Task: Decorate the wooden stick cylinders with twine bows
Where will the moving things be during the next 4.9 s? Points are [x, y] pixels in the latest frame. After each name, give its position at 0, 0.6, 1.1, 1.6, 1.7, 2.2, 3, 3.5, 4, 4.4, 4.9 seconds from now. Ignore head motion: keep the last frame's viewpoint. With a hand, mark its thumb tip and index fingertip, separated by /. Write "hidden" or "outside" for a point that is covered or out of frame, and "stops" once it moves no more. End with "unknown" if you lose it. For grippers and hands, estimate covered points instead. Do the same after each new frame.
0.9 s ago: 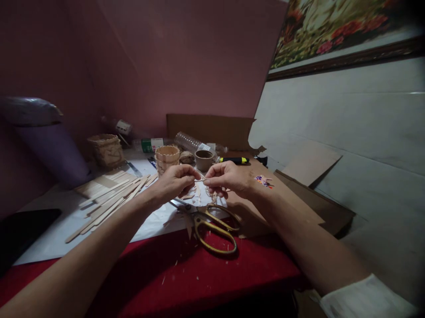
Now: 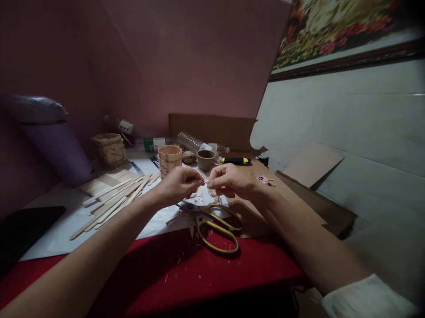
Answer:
left hand: [204, 183]/[204, 190] [205, 185]/[206, 186] [204, 185]/[203, 188] [206, 186]/[201, 189] [206, 186]/[200, 189] [205, 185]/[201, 189] [200, 174]/[196, 175] [202, 183]/[201, 185] [192, 180]/[193, 182] [197, 179]/[196, 181] [200, 180]/[199, 183]
right hand: [208, 187]/[213, 185] [208, 189]/[214, 186] [210, 188]/[211, 186] [208, 187]/[211, 185] [208, 185]/[211, 184] [210, 182]/[207, 185] [212, 166]/[217, 179] [211, 166]/[213, 176] [218, 159]/[218, 166] [206, 174]/[199, 176] [200, 179]/[201, 182]

